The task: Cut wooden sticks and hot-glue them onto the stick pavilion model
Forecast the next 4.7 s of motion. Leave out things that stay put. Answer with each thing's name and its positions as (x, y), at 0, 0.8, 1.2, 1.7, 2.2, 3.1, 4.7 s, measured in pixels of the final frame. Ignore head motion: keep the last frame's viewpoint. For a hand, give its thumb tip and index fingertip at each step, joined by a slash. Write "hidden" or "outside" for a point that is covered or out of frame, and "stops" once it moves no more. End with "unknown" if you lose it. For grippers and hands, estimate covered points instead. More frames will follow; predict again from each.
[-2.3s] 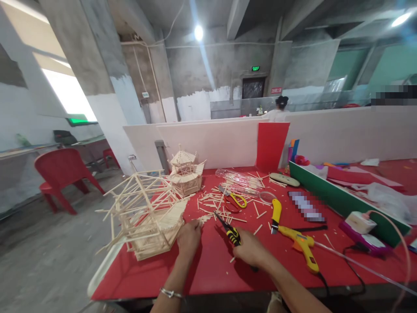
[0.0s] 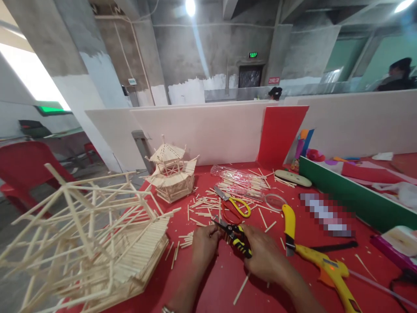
black and yellow snips: (236, 237) (236, 241) (235, 242) (232, 243) (236, 243) (241, 244) (240, 248)
left hand: (218, 232)/(223, 240) (218, 234)/(225, 240) (218, 234)/(226, 240) (217, 234)/(223, 242) (218, 234)/(225, 238) (220, 229)/(221, 236) (223, 240)/(226, 247)
right hand: (252, 257)/(238, 231) (252, 261)/(237, 237) (252, 265)/(239, 237) (247, 265)/(239, 242) (247, 267)/(237, 237) (252, 271)/(237, 241) (251, 270)/(243, 248)

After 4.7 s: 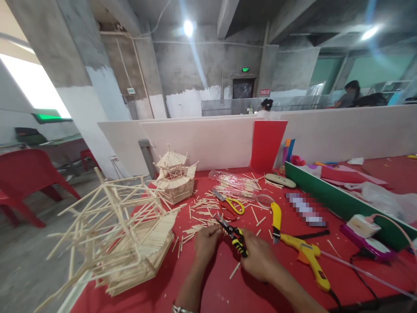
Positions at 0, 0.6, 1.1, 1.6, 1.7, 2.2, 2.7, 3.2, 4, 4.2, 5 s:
black and yellow snips: (235, 237) (231, 231) (231, 233) (231, 235) (231, 236) (230, 235) (233, 237) (235, 238) (228, 238) (230, 242) (244, 238)
left hand: (221, 231)/(224, 237) (218, 227)/(221, 231) (217, 229)/(221, 230) (216, 228)/(220, 232) (217, 228)/(220, 233) (217, 227)/(221, 233) (219, 228)/(221, 235) (216, 225)/(217, 232) (198, 226)/(201, 224) (211, 223)/(213, 223) (211, 237)/(213, 240)
right hand: (244, 254)/(238, 237) (241, 246)/(235, 234) (242, 248)/(236, 234) unknown

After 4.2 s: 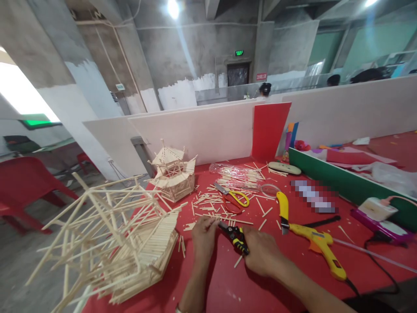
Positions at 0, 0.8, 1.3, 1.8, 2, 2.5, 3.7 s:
black and yellow snips: (236, 237) (250, 232) (258, 230) (255, 234) (257, 233) (229, 199) (232, 214)
left hand: (214, 219)/(217, 220) (215, 234)/(218, 236) (217, 193)/(217, 194) (212, 222)/(214, 229) (208, 227)/(212, 230) (202, 261)/(204, 260) (208, 291)/(213, 283)
right hand: (249, 252)/(243, 240) (264, 255)/(255, 238) (267, 255)/(253, 233) (266, 260)/(251, 236) (267, 258)/(253, 237) (233, 213)/(236, 197) (213, 259)/(211, 242)

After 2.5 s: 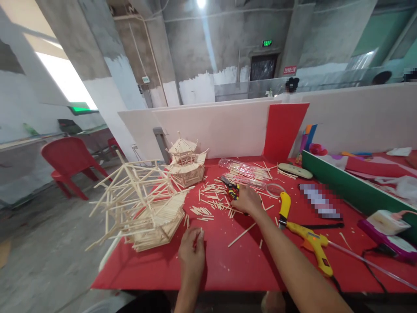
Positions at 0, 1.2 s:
black and yellow snips: (232, 190) (231, 201)
left hand: (201, 233)/(203, 233) (203, 252)/(207, 249)
right hand: (234, 202)/(239, 189) (210, 232)/(211, 220)

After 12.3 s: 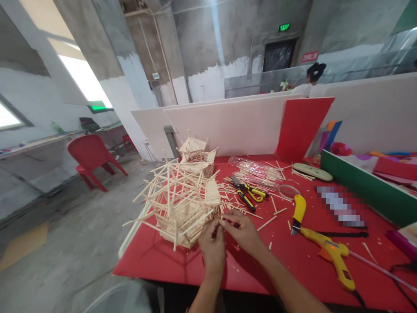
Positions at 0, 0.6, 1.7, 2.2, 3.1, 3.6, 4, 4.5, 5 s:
short wooden stick piece: (223, 222) (213, 223) (210, 225) (213, 223) (214, 220) (212, 222) (214, 220) (214, 219) (208, 212)
left hand: (221, 224)/(223, 220) (211, 226)/(204, 224) (200, 214)/(200, 225) (204, 210)/(203, 223) (205, 207)/(205, 222) (204, 212)/(203, 219) (207, 207)/(206, 219) (205, 207)/(205, 219) (206, 209)/(205, 213)
right hand: (221, 221)/(217, 218) (220, 223)/(216, 220) (209, 224)/(204, 216) (212, 221)/(208, 215) (213, 218)/(210, 214) (211, 221)/(207, 216) (214, 218)/(210, 214) (213, 218)/(209, 214) (237, 207)/(234, 204)

